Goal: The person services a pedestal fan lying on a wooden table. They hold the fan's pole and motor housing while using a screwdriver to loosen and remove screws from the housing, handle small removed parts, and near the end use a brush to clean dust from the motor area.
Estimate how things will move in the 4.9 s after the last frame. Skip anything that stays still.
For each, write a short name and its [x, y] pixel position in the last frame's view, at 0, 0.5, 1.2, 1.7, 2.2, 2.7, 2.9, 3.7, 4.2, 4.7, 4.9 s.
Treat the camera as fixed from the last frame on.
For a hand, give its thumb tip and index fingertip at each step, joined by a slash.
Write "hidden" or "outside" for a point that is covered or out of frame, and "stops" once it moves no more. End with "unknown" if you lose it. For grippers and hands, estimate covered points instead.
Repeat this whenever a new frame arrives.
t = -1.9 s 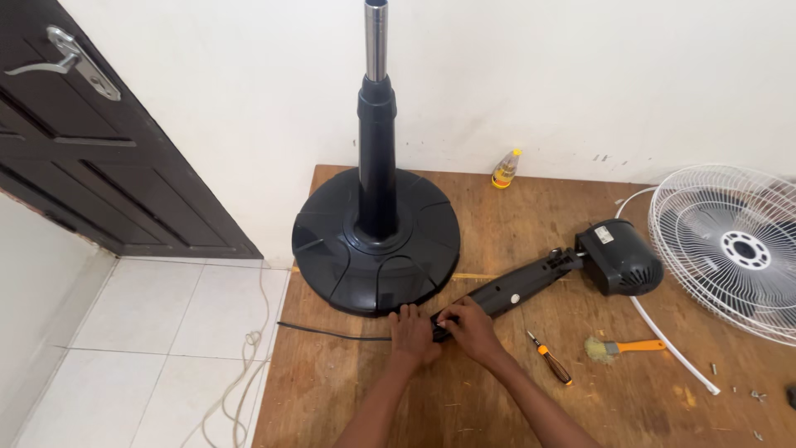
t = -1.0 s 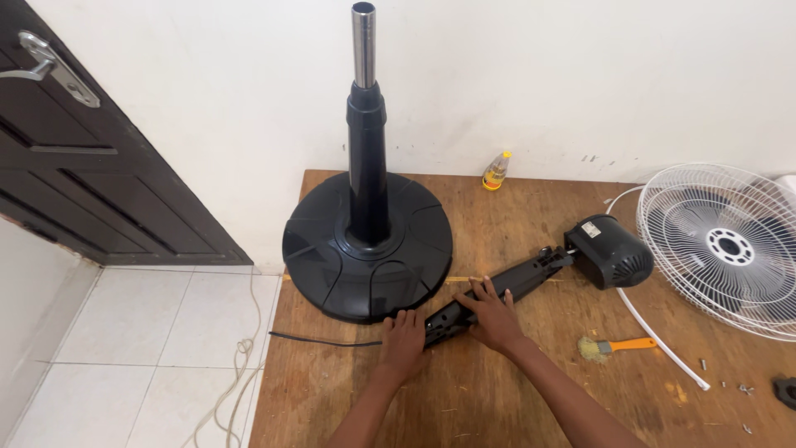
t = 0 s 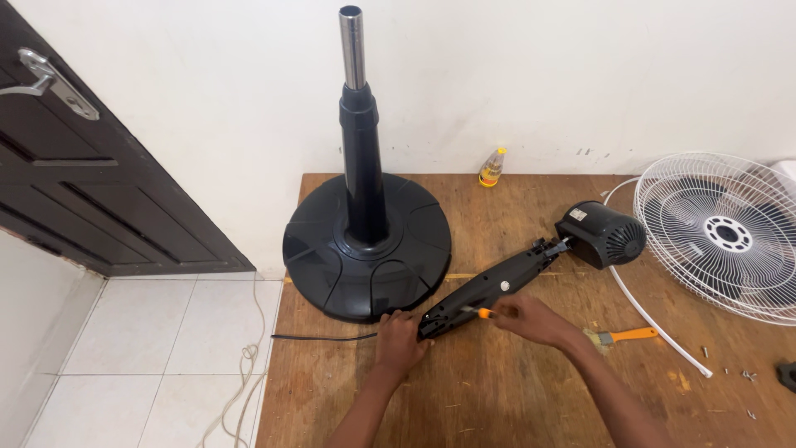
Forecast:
orange and black screwdriver: [490, 314] [450, 315] [446, 316] [444, 317] [446, 316] [445, 310] [445, 313] [445, 318] [446, 319] [447, 321] [450, 324]
right hand: [495, 324]/[499, 320] [451, 321]/[453, 310] [442, 317]/[458, 319] [442, 320]/[453, 311] [447, 320]/[451, 295] [451, 315]/[448, 308] [452, 320]/[448, 310] [454, 323]/[453, 308] [450, 322]/[452, 300] [461, 335]/[458, 318] [456, 331]/[467, 325]

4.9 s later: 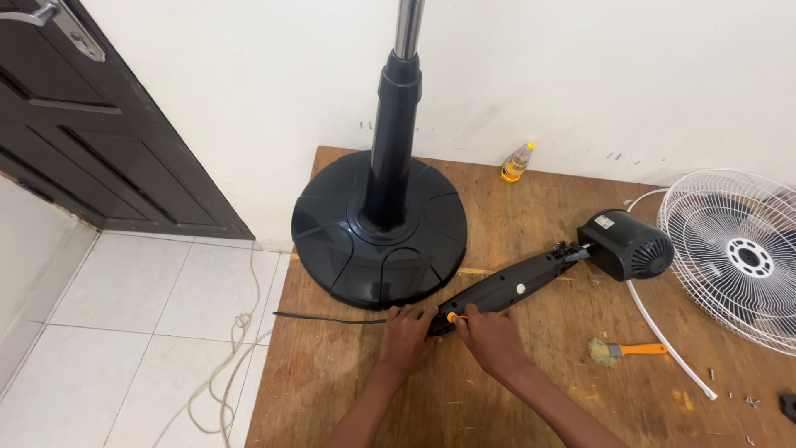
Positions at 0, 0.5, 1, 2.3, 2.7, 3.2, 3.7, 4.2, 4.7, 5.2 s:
right hand: [459, 325]/[471, 320] [458, 331]/[471, 325] [454, 329]/[463, 320] [449, 319]/[460, 314] [447, 316]/[455, 310] [452, 322]/[455, 311] [451, 320]/[456, 308] [460, 320]/[457, 314] [458, 319]/[448, 302] [455, 327]/[456, 315]

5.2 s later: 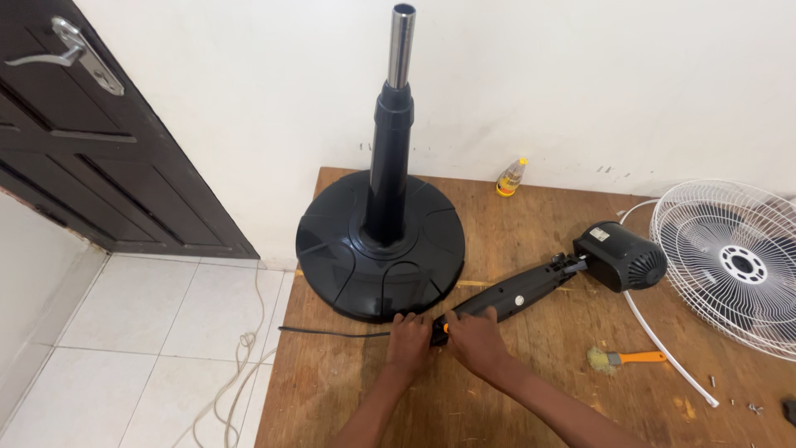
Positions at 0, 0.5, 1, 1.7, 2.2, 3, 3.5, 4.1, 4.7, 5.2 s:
black fan motor with neck housing: [539, 281] [540, 281] [539, 281] [541, 281] [539, 283] [555, 286] [551, 287] stops
orange and black screwdriver: [448, 329] [452, 331] [449, 332] [479, 312] [526, 359] [531, 366] stops
left hand: [436, 351]/[428, 328] [438, 353]/[431, 328] [439, 351]/[432, 330] [437, 349]/[427, 329] [428, 352]/[420, 329] [443, 330]/[428, 307] [522, 316]/[512, 295] [654, 406]/[651, 404] [673, 443]/[669, 440] [670, 424]/[671, 421]
right hand: [456, 340]/[458, 328] [449, 329]/[460, 336] [454, 343]/[461, 347] [471, 310]/[481, 322] [515, 361]/[520, 353] [500, 318]/[515, 286] [576, 319]/[570, 313] outside/[698, 444] outside/[672, 446] outside/[677, 445]

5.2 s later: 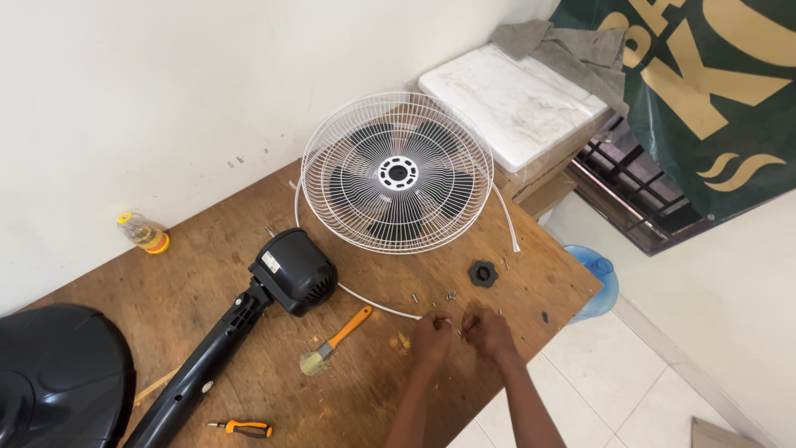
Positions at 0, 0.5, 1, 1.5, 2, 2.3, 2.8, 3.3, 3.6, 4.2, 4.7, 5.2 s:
black fan motor with neck housing: [240, 320] [240, 320] [240, 320] [240, 320] [240, 320] [253, 309] [252, 306] [233, 309] stops
orange and black screwdriver: [243, 427] [243, 427] [243, 427] [243, 427] [243, 427] [243, 427] [243, 427] [243, 427] [243, 427] [219, 421] [199, 416] [134, 414]
small silver screw: hidden [462, 328] [463, 260] [365, 285] [264, 333] [255, 361] [239, 378] [222, 396] [211, 407] [198, 408] stops
left hand: [448, 317]/[451, 312] [446, 312]/[449, 305] [460, 265]/[462, 256] [371, 285]/[370, 282] [218, 388]/[195, 363] [196, 433]/[174, 411] [241, 432]/[221, 415] [226, 427]/[196, 401] [223, 423]/[197, 404] [222, 419]/[197, 413] stops
right hand: [466, 332]/[463, 326] [467, 319]/[467, 318] [470, 258]/[470, 260] [378, 277]/[381, 279] [277, 323]/[283, 324] [270, 350]/[277, 348] [242, 342]/[245, 322] [227, 353]/[233, 351] [227, 395]/[232, 390] [261, 373]/[268, 362] [268, 379]/[267, 372] [204, 359]/[219, 354]

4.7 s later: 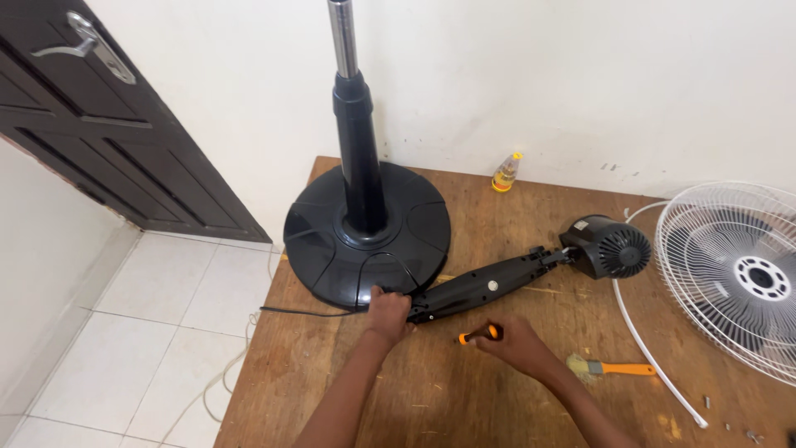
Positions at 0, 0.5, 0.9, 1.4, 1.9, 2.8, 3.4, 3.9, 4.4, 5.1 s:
orange and black screwdriver: [476, 333] [456, 297] [446, 296] [446, 299] [445, 302] [445, 302] [450, 305] [443, 307] [442, 307] [442, 317]
right hand: [479, 343]/[477, 336] [454, 289]/[462, 294] [440, 296]/[447, 297] [438, 300]/[445, 299] [439, 303]/[443, 299] [436, 305]/[443, 300] [442, 309]/[446, 299] [436, 310]/[443, 304] [438, 313]/[439, 303] [442, 322]/[463, 315]

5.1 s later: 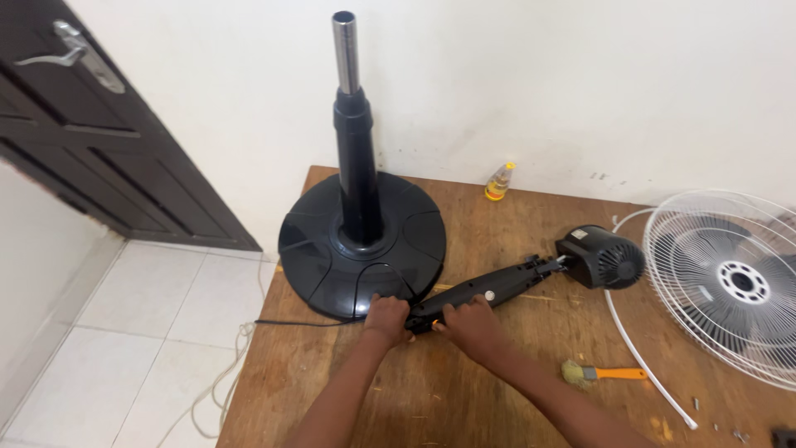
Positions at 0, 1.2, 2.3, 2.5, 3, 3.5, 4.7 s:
orange and black screwdriver: [439, 326] [451, 333] [449, 337] [451, 338] [449, 345] stops
left hand: [412, 341]/[400, 321] [430, 347]/[416, 324] [426, 338]/[418, 318] stops
right hand: [437, 329]/[458, 322] [452, 335]/[469, 334] [450, 342]/[463, 344] [454, 349]/[466, 338] [448, 351]/[462, 370] [449, 346]/[459, 358] [450, 352]/[467, 345]

